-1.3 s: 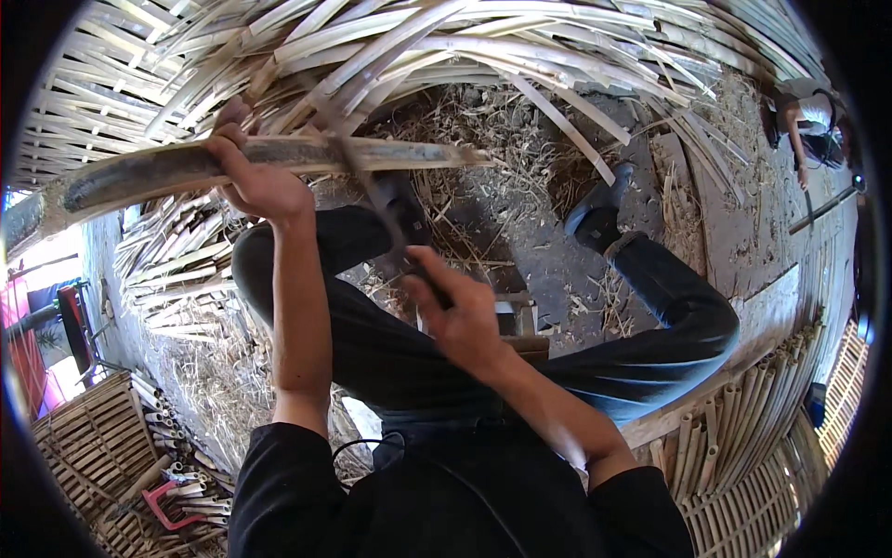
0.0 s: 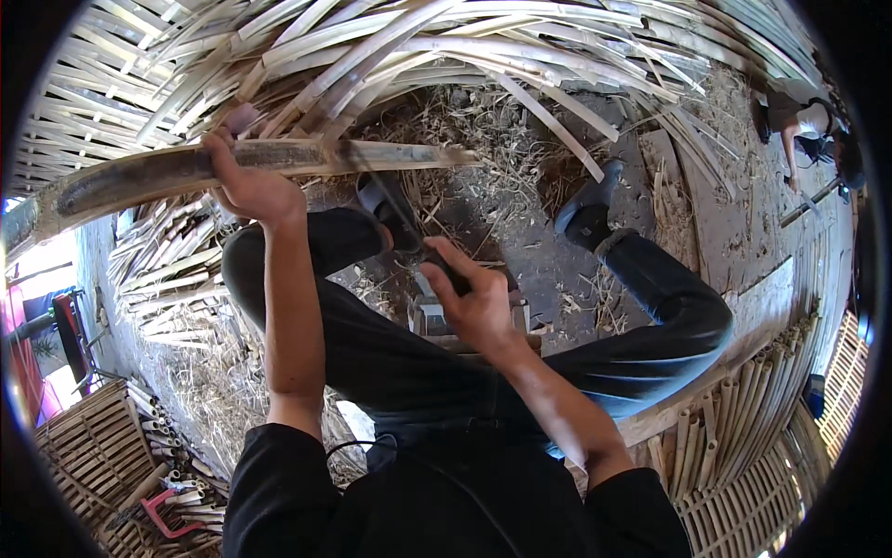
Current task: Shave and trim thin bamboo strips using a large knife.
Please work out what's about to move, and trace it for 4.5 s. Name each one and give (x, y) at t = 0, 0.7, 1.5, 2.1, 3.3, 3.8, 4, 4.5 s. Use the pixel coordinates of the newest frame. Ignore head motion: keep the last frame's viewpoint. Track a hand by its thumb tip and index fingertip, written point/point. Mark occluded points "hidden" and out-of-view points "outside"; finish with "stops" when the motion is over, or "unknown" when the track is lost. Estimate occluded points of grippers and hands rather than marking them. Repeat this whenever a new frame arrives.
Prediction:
long split bamboo strip: (206, 165) (215, 149) (287, 146) (277, 155) (298, 151) (298, 149) (242, 145) (225, 157)
large knife with dark handle: (393, 206) (468, 187) (541, 139) (527, 155) (488, 210) (501, 160) (490, 191) (474, 199)
left hand: (203, 140)/(234, 111) (211, 132)/(240, 116) (223, 106)/(256, 117) (220, 130)/(241, 157) (229, 114)/(248, 147) (233, 110)/(254, 142) (251, 114)/(262, 137) (230, 126)/(251, 111)
right hand: (434, 259)/(441, 233) (466, 221)/(474, 206) (515, 267)/(528, 232) (513, 258)/(523, 227) (496, 246)/(505, 256) (520, 234)/(509, 246) (504, 223)/(512, 243) (490, 233)/(503, 248)

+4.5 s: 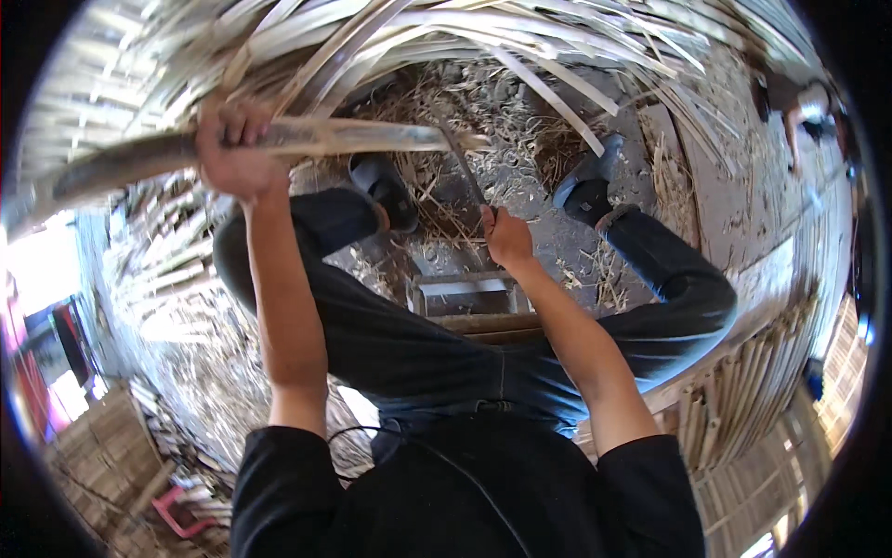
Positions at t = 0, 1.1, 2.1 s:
long split bamboo strip: (202, 145) (272, 123) (261, 135)
large knife with dark handle: (468, 173) (411, 131) (389, 167)
left hand: (205, 112)/(228, 95) (194, 101)/(209, 130) (194, 117)/(203, 141)
right hand: (486, 207)/(500, 222) (444, 190)/(453, 213) (432, 225)/(452, 233)

